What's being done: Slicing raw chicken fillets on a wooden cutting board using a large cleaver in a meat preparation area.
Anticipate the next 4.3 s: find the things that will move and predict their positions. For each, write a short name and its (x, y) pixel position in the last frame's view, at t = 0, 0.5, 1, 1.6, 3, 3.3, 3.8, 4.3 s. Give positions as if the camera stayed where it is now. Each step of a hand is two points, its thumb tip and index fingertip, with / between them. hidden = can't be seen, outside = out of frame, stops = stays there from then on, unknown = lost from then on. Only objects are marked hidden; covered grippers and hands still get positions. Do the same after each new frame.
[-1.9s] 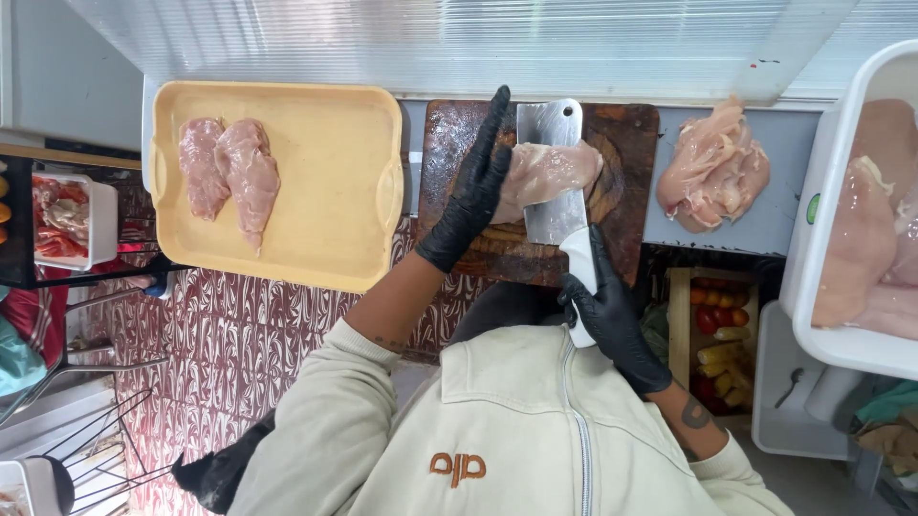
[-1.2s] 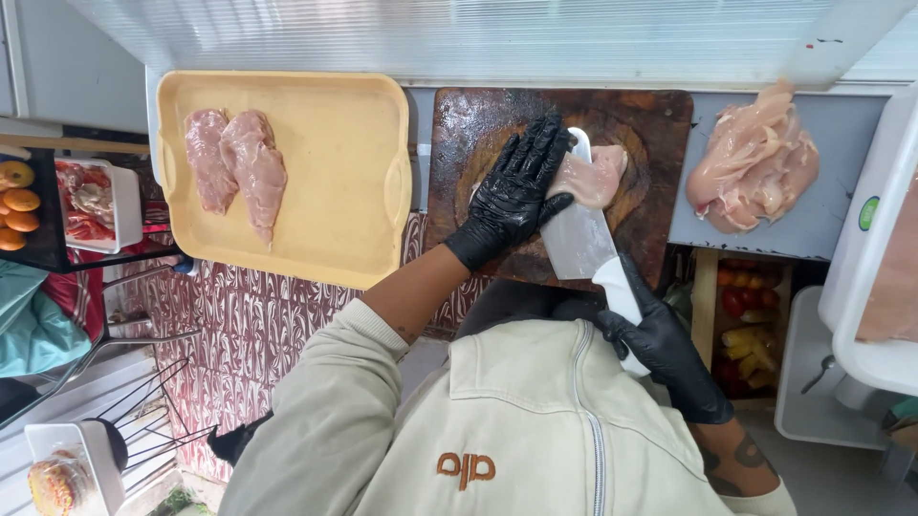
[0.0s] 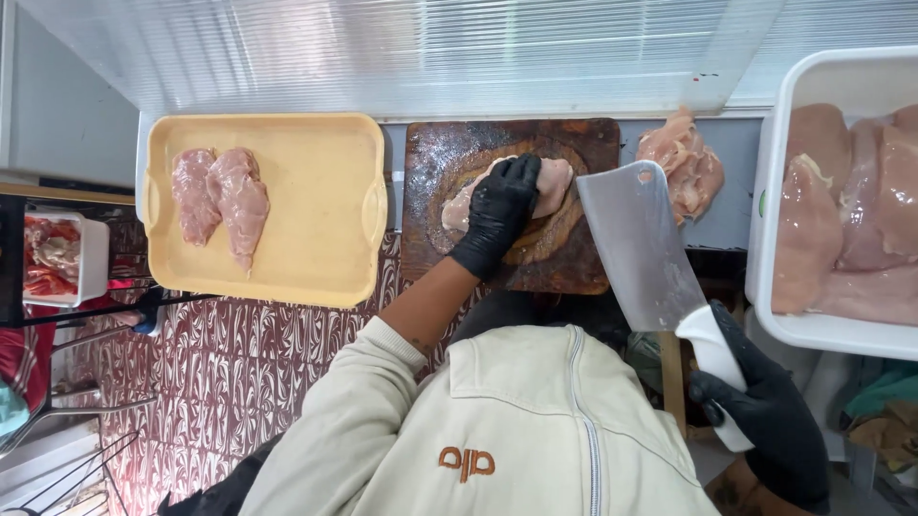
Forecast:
white-handled cleaver: (653, 280) (521, 221) (507, 236) (508, 265) (512, 309) (545, 368) (579, 316) (492, 237)
thin chicken slice: hidden hidden hidden hidden hidden hidden (473, 169) (415, 215)
left hand: (525, 177)/(530, 166) (426, 165)/(436, 161) (513, 203)/(502, 141) (515, 219)/(527, 174) (511, 207)/(529, 174) (513, 199)/(528, 169) (480, 158)/(486, 140) (378, 192)/(397, 188)
right hand: (692, 376)/(713, 309) (530, 286)/(550, 244) (503, 297)/(528, 257) (521, 321)/(538, 272) (532, 374)/(553, 316) (576, 464)/(594, 388) (567, 411)/(614, 356) (494, 303)/(515, 265)

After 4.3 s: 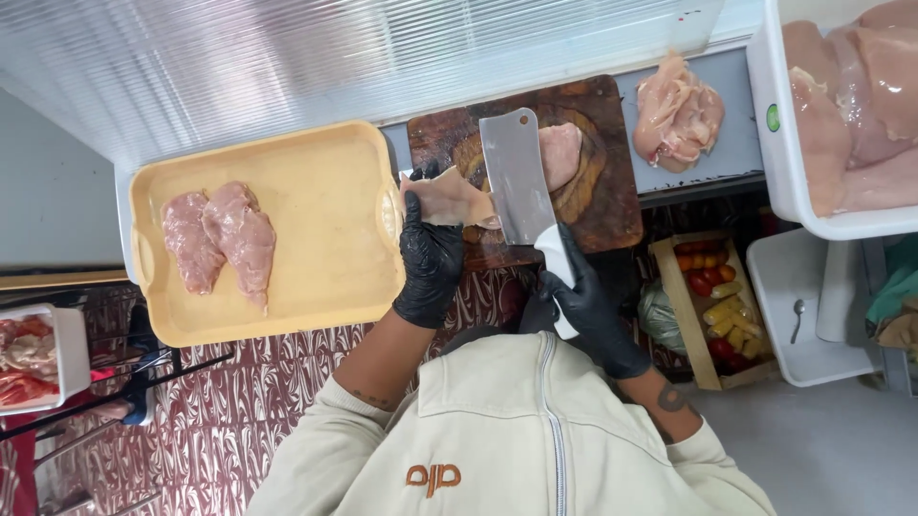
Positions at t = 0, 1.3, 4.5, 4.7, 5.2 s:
white-handled cleaver: (525, 208) (535, 272) (783, 176) (784, 171) (703, 204)
thin chicken slice: (448, 199) (331, 193) (245, 235) stops
left hand: (408, 181)/(423, 177) (276, 196)/(293, 170) (599, 164)/(576, 107) (575, 150)/(562, 108) (583, 204)/(583, 143)
right hand: (543, 272)/(554, 231) (590, 335)/(578, 284) (867, 336)/(863, 256) (815, 273)/(793, 243) (712, 294)/(706, 260)

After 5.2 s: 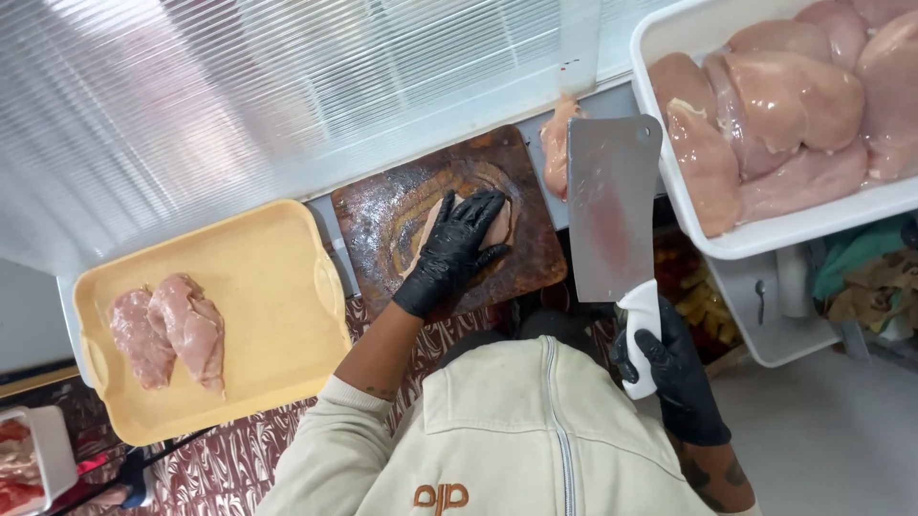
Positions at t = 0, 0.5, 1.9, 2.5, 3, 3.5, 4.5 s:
white-handled cleaver: (615, 241) (554, 248) (523, 210) (538, 286) (600, 318) (562, 265) (510, 237)
left hand: (511, 250)/(500, 194) (522, 252)/(502, 194) (521, 258)/(490, 194) (530, 254)/(497, 191) (502, 216)/(486, 177) (492, 200)/(473, 191) (502, 227)/(478, 182)
right hand: (635, 327)/(628, 294) (588, 316)/(589, 283) (543, 280)/(555, 246) (575, 356)/(576, 314) (644, 399)/(645, 342) (588, 340)/(596, 298) (529, 301)/(537, 261)

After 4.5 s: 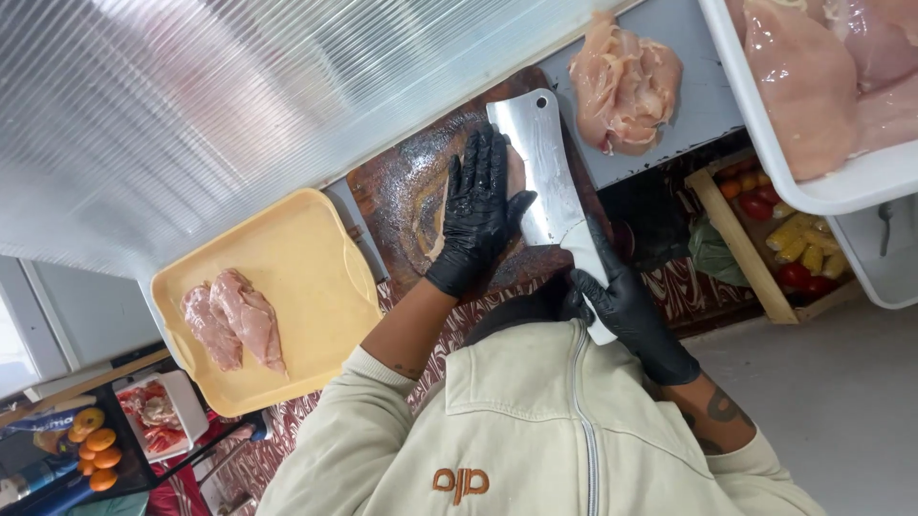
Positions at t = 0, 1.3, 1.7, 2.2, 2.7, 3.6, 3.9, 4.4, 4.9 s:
white-handled cleaver: (546, 198) (639, 249) (533, 208) (528, 198) (549, 212) (646, 256) (588, 209) (522, 207) (522, 208)
left hand: (536, 187)/(502, 137) (507, 170)/(496, 156) (460, 172)/(457, 158) (497, 175)/(468, 133) (523, 176)/(481, 132) (510, 172)/(495, 139) (456, 157)/(455, 141) (450, 161)/(449, 135) (512, 197)/(478, 150)
right hand: (573, 272)/(582, 223) (677, 354)/(700, 272) (561, 288)/(573, 233) (552, 276)/(564, 224) (580, 291)/(590, 231) (695, 360)/(715, 276) (610, 305)/(634, 245) (543, 283)/(556, 232) (540, 285)/(556, 227)

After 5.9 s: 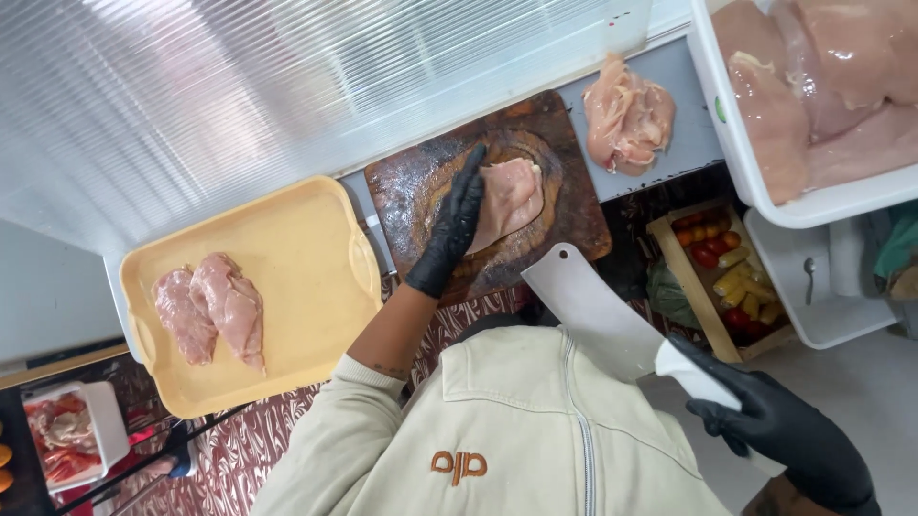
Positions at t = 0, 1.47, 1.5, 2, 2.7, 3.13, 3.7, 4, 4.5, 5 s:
white-handled cleaver: (614, 333) (516, 213) (516, 213) (523, 237) (542, 285) (646, 312) (661, 269) (563, 237) (505, 234) (573, 290)
raw chicken breast: (502, 201) (495, 188) (495, 188) (493, 193) (499, 193) (486, 208) (502, 197) (475, 207) (494, 199) (494, 199)
thin chicken slice: hidden hidden hidden hidden hidden hidden (468, 156) (417, 201) (420, 205) (336, 235)
left hand: (503, 194)/(484, 151) (486, 179)/(462, 141) (493, 184)/(472, 143) (512, 201)/(487, 155) (515, 197)/(488, 151) (446, 187)/(455, 153) (469, 154)/(479, 149) (382, 193)/(393, 195) (367, 199)/(390, 186) (313, 224)/(334, 210)
right hand: (688, 405)/(672, 336) (523, 276)/(542, 230) (523, 276)/(542, 229) (541, 301)/(551, 253) (601, 349)/(591, 297) (713, 400)/(701, 322) (728, 357)/(723, 282) (606, 302)/(600, 252) (544, 296)/(545, 250) (623, 376)/(621, 311)

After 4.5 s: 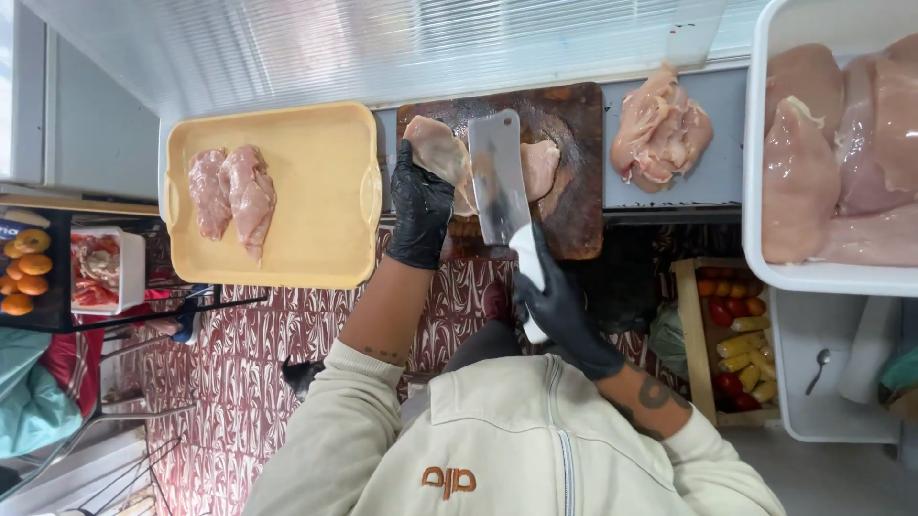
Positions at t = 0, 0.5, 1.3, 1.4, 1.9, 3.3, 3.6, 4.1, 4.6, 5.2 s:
white-handled cleaver: (505, 208) (546, 279) (484, 248) (487, 249) (605, 270) (674, 266) (669, 263) (695, 260) (657, 260) (569, 198)
raw chicken breast: (516, 175) (516, 175) (516, 175) (516, 175) (516, 175) (443, 162) (425, 156) (468, 185) (506, 180) (498, 184)
thin chicken slice: (440, 158) (346, 151) (242, 205) (255, 202) (250, 196) stops
left hand: (393, 137)/(420, 132) (326, 137)/(349, 130) (238, 191)/(247, 181) (248, 176)/(251, 163) (254, 165)/(204, 127) (412, 141)/(448, 158) (378, 134)/(400, 120) (515, 185)/(506, 142) (516, 205)/(523, 155) (507, 229)/(535, 172)
right hand: (520, 277)/(538, 235) (561, 371)/(583, 312) (498, 340)/(523, 278) (500, 340)/(527, 278) (575, 376)/(632, 328) (696, 364)/(722, 298) (691, 361)/(721, 292) (707, 362)/(747, 293) (661, 351)/(695, 300) (556, 272)/(583, 242)

